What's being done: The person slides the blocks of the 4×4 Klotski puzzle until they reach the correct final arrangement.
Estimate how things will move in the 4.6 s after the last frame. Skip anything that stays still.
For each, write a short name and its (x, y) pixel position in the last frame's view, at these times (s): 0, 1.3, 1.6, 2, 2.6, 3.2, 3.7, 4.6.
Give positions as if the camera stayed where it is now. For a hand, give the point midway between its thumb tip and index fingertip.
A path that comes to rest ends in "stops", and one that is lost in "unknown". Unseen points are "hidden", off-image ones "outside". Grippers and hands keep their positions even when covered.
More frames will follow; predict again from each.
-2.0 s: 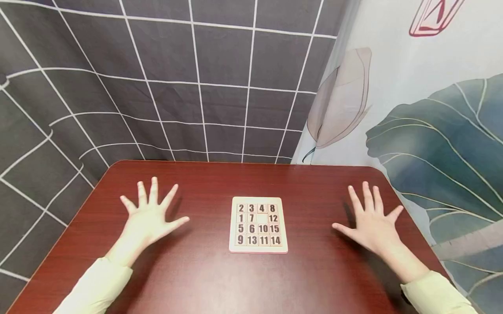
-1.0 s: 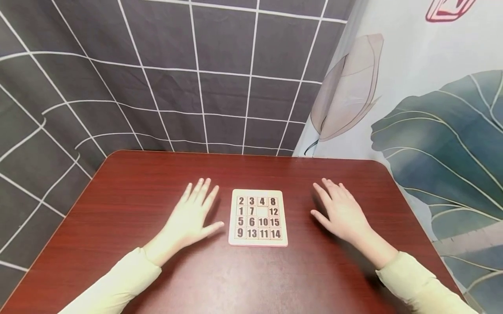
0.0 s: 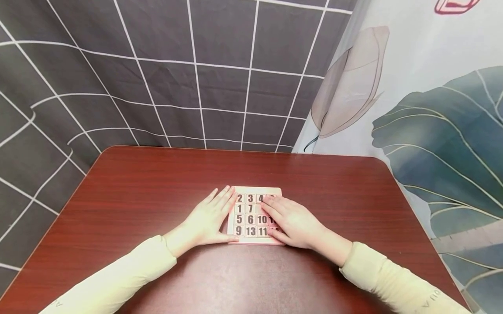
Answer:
number 7 tile: (251, 208) (261, 209) stops
number 6 tile: (251, 220) (251, 220) (251, 220) (251, 219) (251, 211) stops
number 10 tile: (262, 220) (262, 220) (262, 220) (262, 220) (262, 220) (262, 220) (262, 220) (251, 219)
right hand: (268, 218) (267, 223) (269, 225) (259, 232) (259, 229) (260, 221) (272, 230) (265, 234)

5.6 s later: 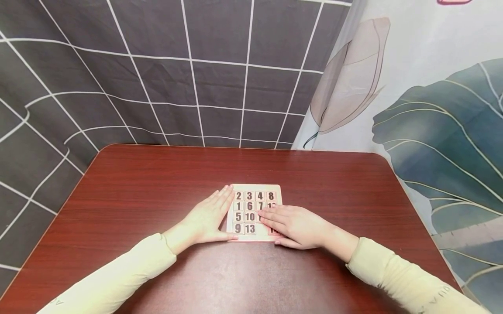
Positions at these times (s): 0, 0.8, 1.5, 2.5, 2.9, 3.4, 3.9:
number 13 tile: (250, 229) (250, 229) (250, 229) (250, 229) (251, 229) (261, 229) (261, 230)
right hand: (269, 232) (285, 232) (288, 246) (274, 248) (267, 248) stops

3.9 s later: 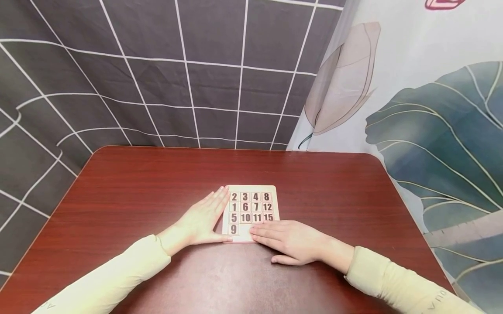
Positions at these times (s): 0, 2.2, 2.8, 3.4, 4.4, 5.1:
number 5 tile: (233, 218) (234, 221) (234, 230) stops
number 1 tile: (234, 208) (234, 208) (234, 208) (234, 208) (234, 218) (234, 218)
right hand: (263, 249) (247, 237) (247, 236) (244, 219) (245, 221) (242, 213)

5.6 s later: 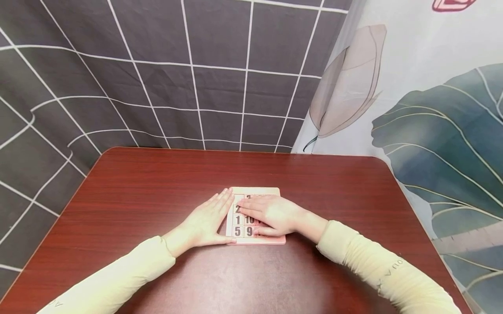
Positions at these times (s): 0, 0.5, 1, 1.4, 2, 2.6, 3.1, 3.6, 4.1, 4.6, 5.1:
number 3 tile: (248, 197) (248, 198) (238, 199) stops
number 4 tile: hidden hidden hidden hidden (260, 198) (250, 199) stops
number 8 tile: hidden hidden hidden hidden hidden hidden hidden (270, 198) (260, 199) stops
right hand: (249, 220) (257, 210) (247, 210) (250, 208) (267, 208) (258, 209) (269, 207) (280, 210) (268, 210) (276, 217) (279, 220)

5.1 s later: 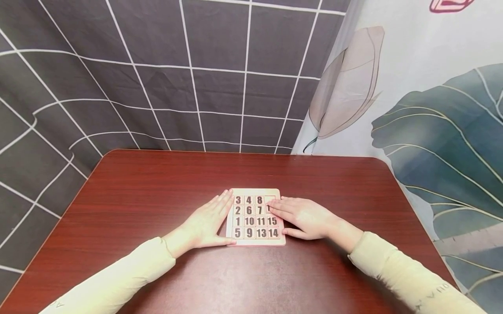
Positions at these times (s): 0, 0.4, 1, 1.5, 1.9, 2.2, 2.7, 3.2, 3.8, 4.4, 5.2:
number 13 tile: (261, 233) (261, 233) (261, 233) (261, 233) (261, 233) (261, 233) (261, 233) (261, 233) (261, 233) (261, 233) (273, 233)
number 15 tile: (272, 222) (272, 222) (272, 222) (272, 218) (271, 210) stops
number 14 tile: (273, 233) (273, 233) (273, 233) (273, 233) (273, 233) (273, 233) (273, 233) (272, 228) (272, 221) stops
right hand: (278, 221) (277, 213) (279, 227) (280, 231) (279, 223) (278, 225) (281, 248) (283, 244) (279, 242) (271, 248) (278, 248)

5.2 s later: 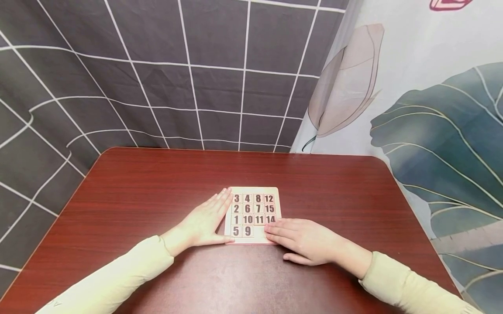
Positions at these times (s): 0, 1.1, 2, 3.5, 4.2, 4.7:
number 9 tile: (248, 231) (259, 231) hidden hidden hidden hidden
number 5 tile: (236, 231) (236, 231) (236, 231) (247, 232) hidden hidden
number 1 tile: (236, 220) (236, 220) (236, 220) (236, 220) (236, 231) (236, 232)
right hand: (276, 247) (265, 249) (250, 249) (252, 235) (249, 245) (251, 239)

